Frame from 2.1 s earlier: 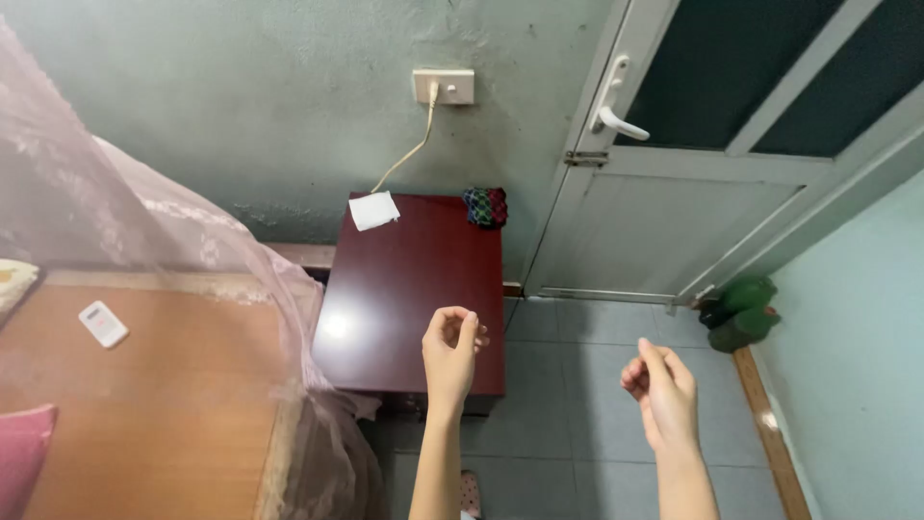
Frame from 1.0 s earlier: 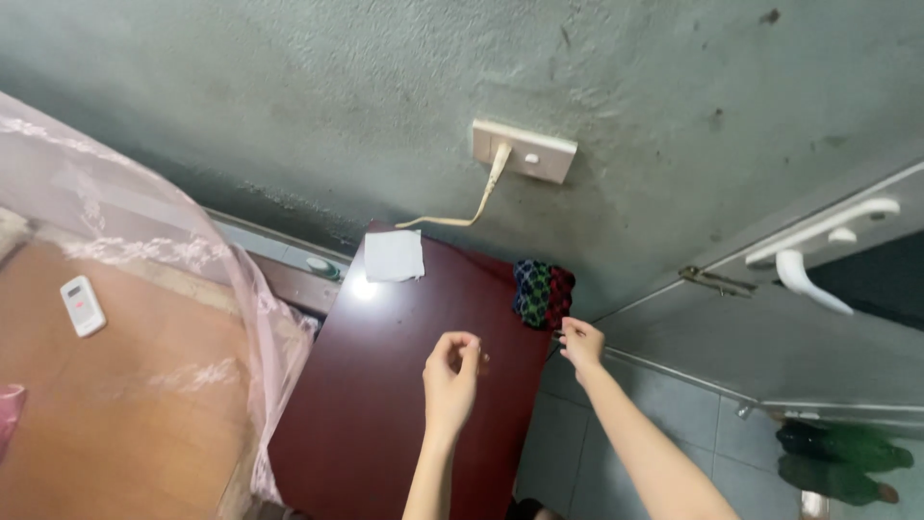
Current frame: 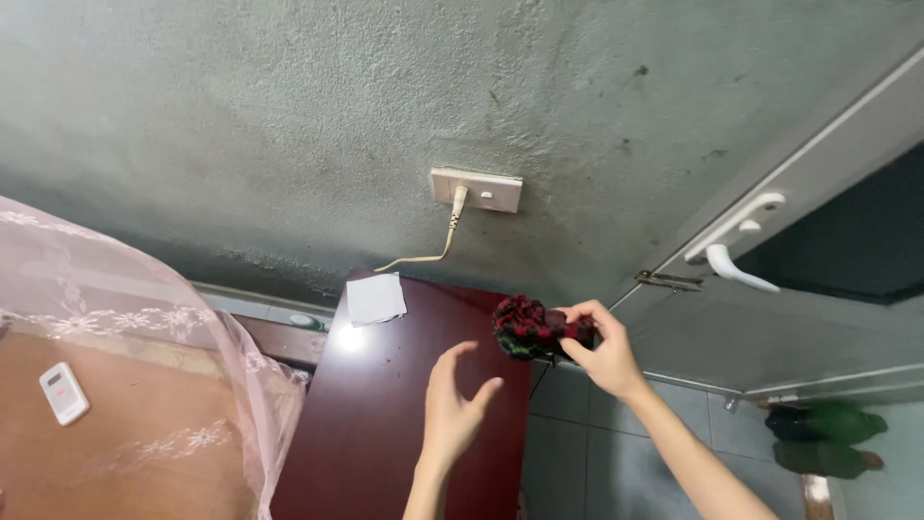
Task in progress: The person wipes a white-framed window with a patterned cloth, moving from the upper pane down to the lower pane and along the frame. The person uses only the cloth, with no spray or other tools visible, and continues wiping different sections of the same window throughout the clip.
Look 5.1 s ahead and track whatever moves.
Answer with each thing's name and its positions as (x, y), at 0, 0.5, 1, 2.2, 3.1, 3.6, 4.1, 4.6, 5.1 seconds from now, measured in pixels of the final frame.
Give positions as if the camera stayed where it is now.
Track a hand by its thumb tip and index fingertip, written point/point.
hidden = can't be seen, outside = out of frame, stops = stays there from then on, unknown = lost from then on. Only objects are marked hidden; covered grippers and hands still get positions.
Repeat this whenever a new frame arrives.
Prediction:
red, green and blue checkered cloth: (539, 329) (603, 484) outside outside outside outside outside outside outside
left hand: (495, 378)/(475, 346) (562, 459)/(572, 434) outside outside outside outside outside outside outside
right hand: (564, 338)/(570, 323) (658, 482)/(664, 406) outside outside outside outside outside outside outside

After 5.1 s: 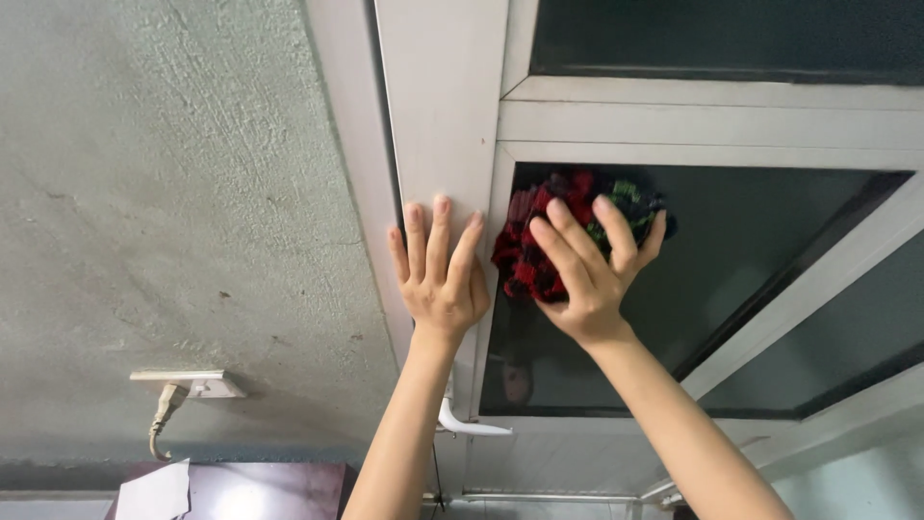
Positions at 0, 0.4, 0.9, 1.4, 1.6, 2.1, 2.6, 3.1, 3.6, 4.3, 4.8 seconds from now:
red, green and blue checkered cloth: (573, 234) (548, 327) (578, 223) (568, 266) (549, 333) (565, 280) (569, 272) (553, 327) (595, 235) (567, 311) (602, 250)
right hand: (511, 265)/(528, 224) (530, 353)/(516, 320) (521, 248)/(530, 210) (520, 299)/(528, 255) (517, 379)/(512, 334) (532, 339)/(529, 270) (518, 348)/(536, 259) (536, 370)/(519, 328) (540, 293)/(556, 224) (558, 358)/(531, 317) (552, 299)/(568, 247)

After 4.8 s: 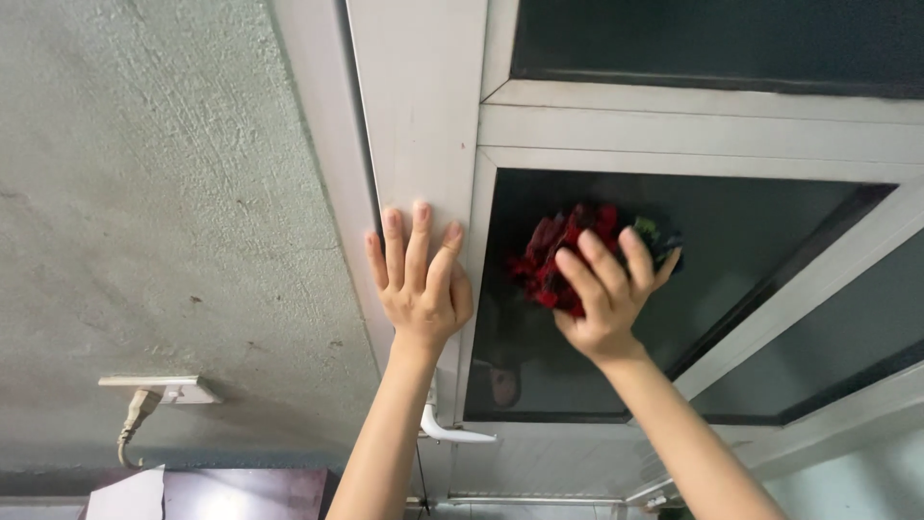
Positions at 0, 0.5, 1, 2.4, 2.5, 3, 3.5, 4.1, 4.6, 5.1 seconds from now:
red, green and blue checkered cloth: (591, 257) (553, 351) (605, 252) (599, 304) (591, 330) (639, 257) (640, 278) (668, 256) (667, 279) (650, 312)
right hand: (539, 307)/(556, 254) (537, 386)/(523, 355) (557, 269)/(584, 245) (571, 344)/(579, 305) (562, 363)/(564, 334) (609, 302)/(613, 252) (605, 308)/(624, 277) (636, 299)/(665, 245) (650, 293)/(668, 271) (640, 329)/(640, 308)

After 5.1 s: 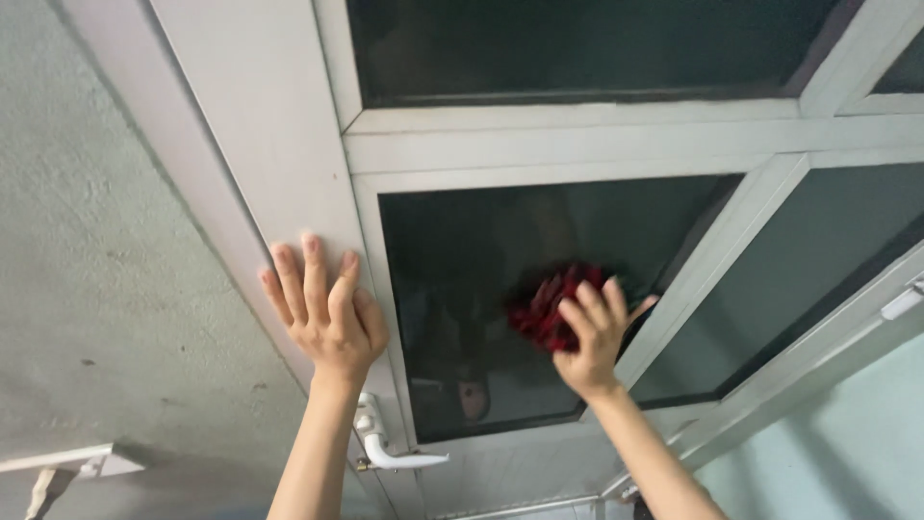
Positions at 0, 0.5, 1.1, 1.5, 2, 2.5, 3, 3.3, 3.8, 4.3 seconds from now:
red, green and blue checkered cloth: (567, 306) (614, 265) (618, 263) (648, 245) (594, 339) (637, 237) (587, 355) (624, 255) (583, 358) (595, 288)
right hand: (562, 324)/(557, 305) (586, 281)/(609, 254) (595, 307)/(610, 257) (619, 262)/(643, 237) (583, 349)/(583, 337) (621, 268)/(642, 232) (572, 366)/(578, 356) (615, 267)/(626, 249) (568, 375)/(570, 357) (560, 310)/(600, 284)

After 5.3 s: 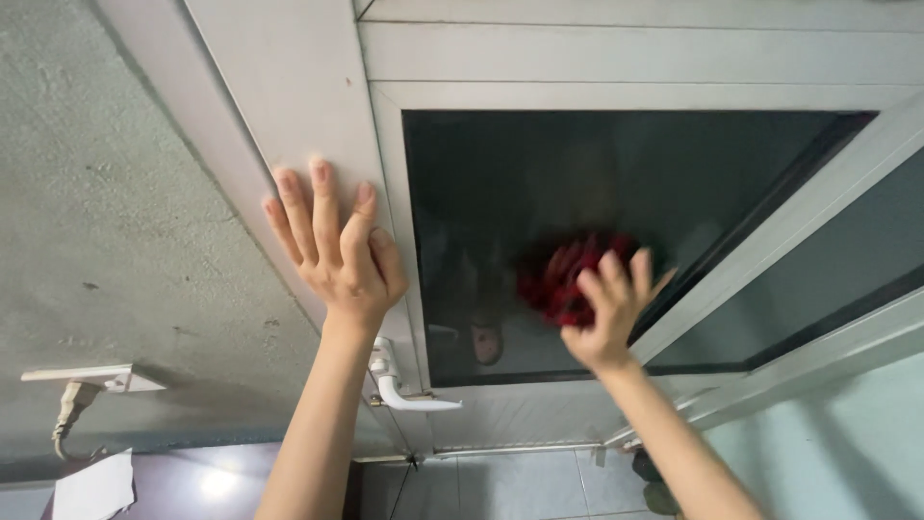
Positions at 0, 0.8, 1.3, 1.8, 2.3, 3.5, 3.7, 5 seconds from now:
red, green and blue checkered cloth: (585, 279) (535, 344) (551, 274) (503, 357) (516, 285) (485, 332) (483, 361) (478, 361)
right hand: (560, 327)/(578, 272) (537, 360)/(510, 352) (525, 326)/(531, 272) (496, 376)/(471, 366) (495, 332)/(483, 285) (473, 356)/(446, 335) (466, 381)/(441, 370) (478, 365)/(443, 374)

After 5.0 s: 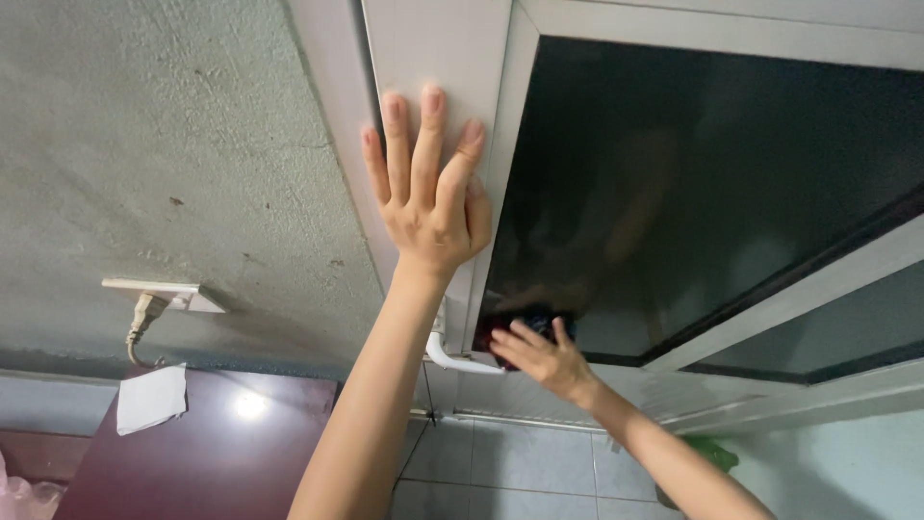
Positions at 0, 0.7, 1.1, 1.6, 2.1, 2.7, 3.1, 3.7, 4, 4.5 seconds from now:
red, green and blue checkered cloth: (525, 335) (516, 332) (509, 342) (548, 284) (511, 344) (584, 261) (548, 329) (582, 287) (617, 266) (551, 346)
right hand: (524, 339)/(490, 343) (510, 342)/(485, 335) (506, 355)/(481, 350) (537, 298)/(516, 285) (504, 362)/(480, 352) (575, 277)/(550, 264) (549, 341)/(516, 337) (566, 319)/(550, 294) (586, 293)/(587, 270) (559, 352)/(522, 354)

